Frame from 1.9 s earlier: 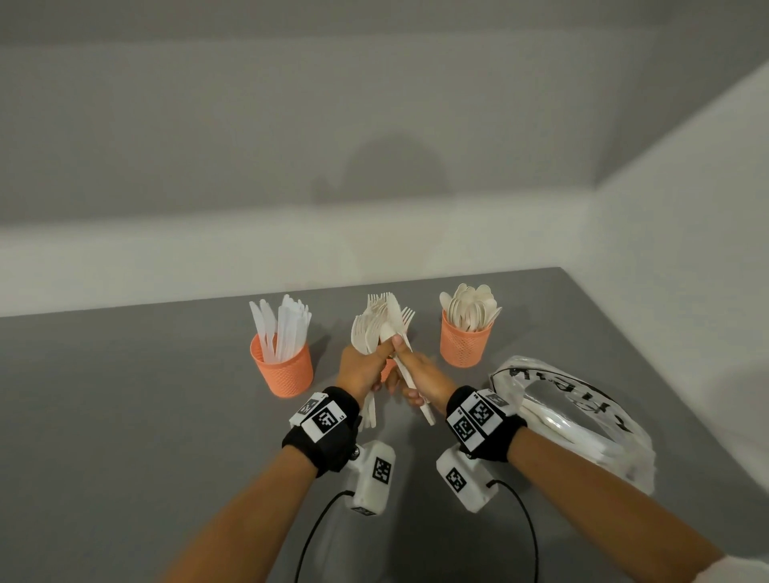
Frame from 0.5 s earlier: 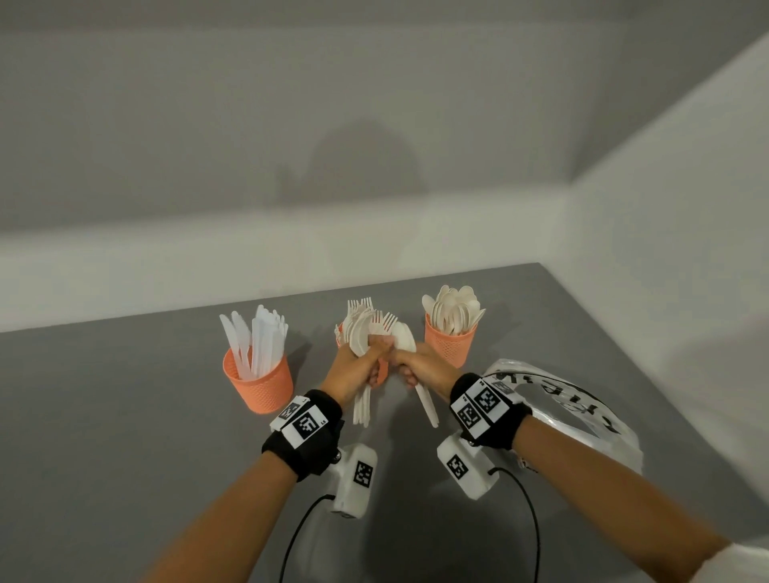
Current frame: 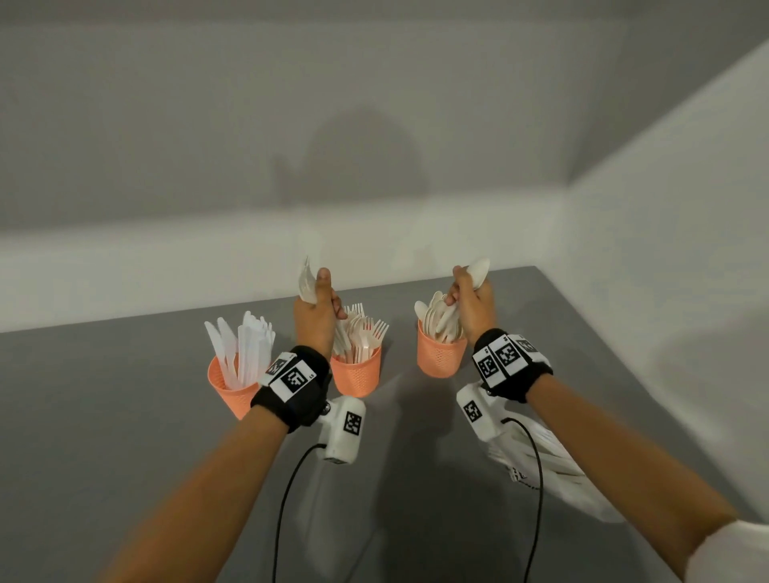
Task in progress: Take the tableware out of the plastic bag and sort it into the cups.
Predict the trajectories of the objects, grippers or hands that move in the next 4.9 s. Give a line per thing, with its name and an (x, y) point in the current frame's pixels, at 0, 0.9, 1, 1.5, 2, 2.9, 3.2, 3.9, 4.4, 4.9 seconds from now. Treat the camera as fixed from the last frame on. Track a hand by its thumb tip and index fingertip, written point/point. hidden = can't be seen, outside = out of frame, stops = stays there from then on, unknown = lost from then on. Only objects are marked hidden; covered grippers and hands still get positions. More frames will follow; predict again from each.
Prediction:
printed plastic bag: (559, 469) (559, 469) (559, 469) (559, 469) (559, 469) (551, 435) (555, 436) (548, 432) (562, 441) (566, 450)
bunch of white plastic forks: (321, 303) (355, 333) (356, 332) hidden hidden hidden hidden hidden hidden hidden
white plastic spoons: (463, 295) (439, 317) (437, 318) hidden hidden hidden hidden hidden hidden hidden
bunch of mixed white cutlery: hidden hidden hidden hidden hidden (524, 429) (518, 435) (516, 418) (534, 417) (569, 398)
left hand: (322, 269)/(336, 303) (366, 324)/(357, 318) (365, 321)/(357, 306) (366, 327)/(365, 311) (380, 326)/(344, 295) (510, 425)/(504, 409) (494, 428)/(495, 407) (482, 416)/(474, 394) (489, 410)/(473, 391) (508, 423)/(506, 397)
right hand: (456, 270)/(458, 292) (430, 314)/(435, 293) (433, 314)/(433, 296) (419, 313)/(445, 289) (413, 317)/(449, 281) (526, 446)/(520, 424) (524, 452)/(525, 430) (518, 440)/(518, 410) (527, 444)/(513, 408) (531, 395)/(533, 383)

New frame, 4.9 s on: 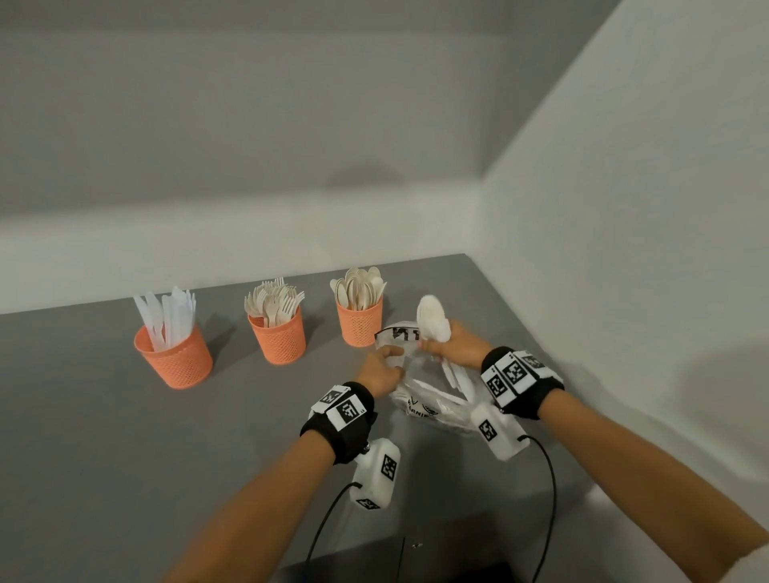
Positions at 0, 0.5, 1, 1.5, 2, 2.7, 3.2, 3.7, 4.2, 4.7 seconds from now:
printed plastic bag: (430, 382) (447, 369) stops
bunch of mixed white cutlery: (446, 345) (385, 302) (353, 307) (322, 339) (344, 327) (347, 331) (348, 330) (348, 330) (356, 331) (348, 323)
bunch of white plastic knives: hidden hidden hidden hidden hidden (328, 330) (324, 331) (296, 328) (302, 335) (299, 336)
left hand: (399, 372)/(403, 352) (340, 348)/(362, 357) (324, 310)/(356, 326) (338, 306)/(339, 324) (344, 314)/(341, 320) (322, 312)/(327, 320) (316, 305)/(320, 315) (324, 299)/(316, 318) (320, 310)/(323, 318) (295, 294)/(318, 315)
right hand: (414, 344)/(418, 335) (362, 281)/(372, 289) (337, 313)/(339, 320) (312, 355)/(314, 368) (331, 326)/(331, 344) (332, 321)/(321, 336) (331, 323)/(318, 331) (332, 324)/(322, 335) (342, 319)/(324, 331) (333, 315)/(326, 319)

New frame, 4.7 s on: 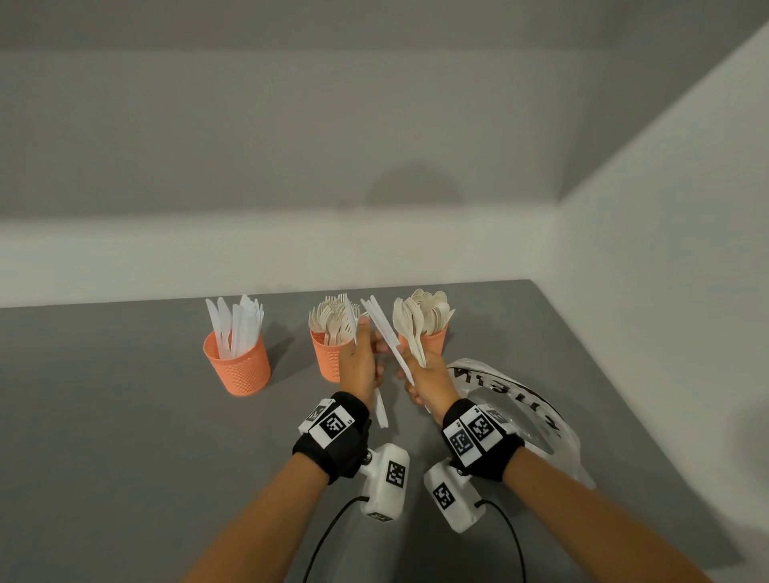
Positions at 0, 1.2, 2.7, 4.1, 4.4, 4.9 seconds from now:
bunch of mixed white cutlery: (416, 351) (340, 339) (341, 338) hidden hidden hidden
bunch of white plastic knives: (368, 361) (215, 316) hidden hidden hidden hidden
white plastic spoon: hidden hidden hidden (374, 324) (370, 333) (379, 344)
left hand: (367, 317)/(389, 341) (215, 275)/(220, 299) (315, 305)/(315, 315) (362, 320)/(362, 326) (334, 326)/(350, 327) (362, 315)/(356, 330)
right hand: (401, 341)/(392, 344) (325, 326)/(318, 347) (332, 325)/(321, 334) (371, 332)/(371, 334) (372, 336)/(360, 345) (381, 340)/(373, 360)

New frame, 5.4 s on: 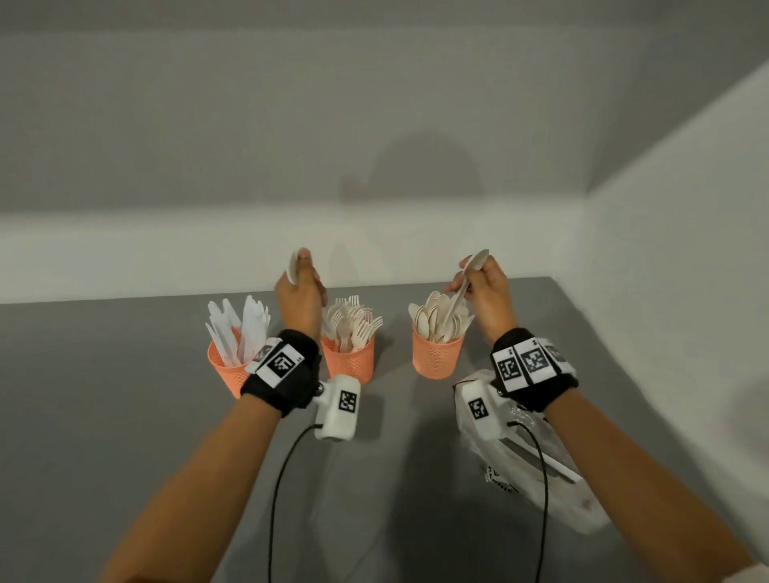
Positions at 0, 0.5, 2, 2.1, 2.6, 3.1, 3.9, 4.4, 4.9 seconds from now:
printed plastic bag: (529, 459) (529, 459) (533, 451) (531, 445) (531, 438) (530, 431) (542, 430) (567, 424) (567, 424)
few white plastic forks: (308, 291) (315, 308) hidden hidden hidden hidden hidden hidden hidden
white plastic spoon: (461, 291) (448, 309) hidden hidden hidden hidden hidden hidden hidden
bunch of mixed white cutlery: hidden hidden hidden hidden (510, 437) (512, 430) (566, 389) (496, 334) (411, 338)
left hand: (304, 251)/(320, 277) (307, 278)/(324, 298) (478, 350)/(484, 345) (485, 381)/(489, 381) (491, 436)/(480, 400) (486, 430)/(476, 393) (509, 416)/(508, 382) (432, 374)/(455, 385) (378, 337)/(404, 361)
right hand: (468, 276)/(460, 270) (453, 300)/(445, 302) (492, 393)/(494, 409) (511, 429)/(503, 432) (519, 468)/(520, 440) (510, 438)/(509, 422) (533, 387)/(535, 382) (473, 309)/(480, 318) (378, 336)/(391, 337)

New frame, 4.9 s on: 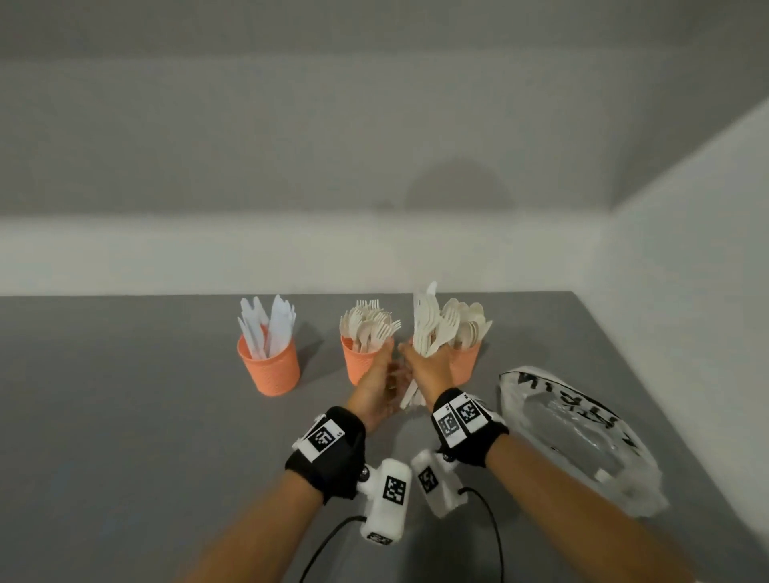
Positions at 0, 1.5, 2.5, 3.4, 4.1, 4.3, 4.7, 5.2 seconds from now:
bunch of mixed white cutlery: (427, 343) (388, 353) (405, 353) (382, 351) (370, 342) (368, 342) (359, 344) (355, 341)
bunch of white plastic knives: hidden hidden (337, 345) (275, 322) (228, 317) (240, 330) hidden hidden
left hand: (395, 338)/(419, 363) (361, 310)/(368, 327) (333, 324)/(335, 325) (270, 292)/(278, 300) (223, 295)/(246, 318) (231, 312)/(231, 315) (256, 310)/(245, 300) (341, 310)/(335, 297)
right hand: (395, 338)/(408, 341) (359, 356)/(367, 354) (385, 342)/(379, 347) (363, 342)/(359, 356) (358, 330)/(354, 346) (355, 330)/(349, 346) (347, 332)/(338, 346) (355, 331)/(347, 347)

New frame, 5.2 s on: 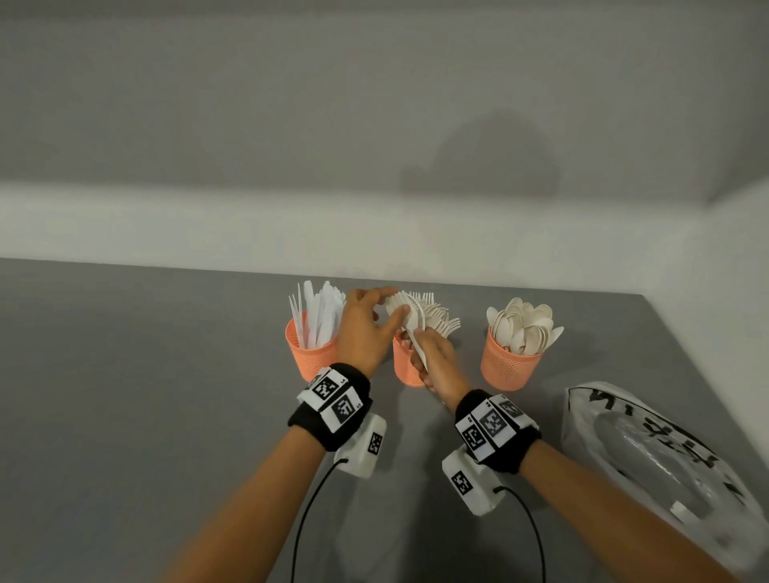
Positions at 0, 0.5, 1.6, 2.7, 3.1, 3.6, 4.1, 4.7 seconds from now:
bunch of white plastic forks: hidden hidden (409, 348) (433, 361) (435, 364) (382, 290) (404, 301) (403, 310)
white plastic spoon: hidden hidden (479, 335) (475, 334) (497, 344) (562, 311) (535, 335) hidden
left hand: (403, 304)/(395, 289) (406, 312)/(395, 310) (411, 323)/(418, 326) (449, 318)/(455, 336) (437, 341)/(450, 349) (386, 263)/(403, 287) (407, 278)/(412, 286) (409, 292)/(397, 293)
right hand: (415, 328)/(406, 344) (427, 331)/(420, 352) (479, 341)/(471, 331) (470, 337)/(471, 338) (489, 352)/(483, 346) (552, 319)/(550, 305) (521, 337)/(531, 328) (525, 317)/(519, 296)

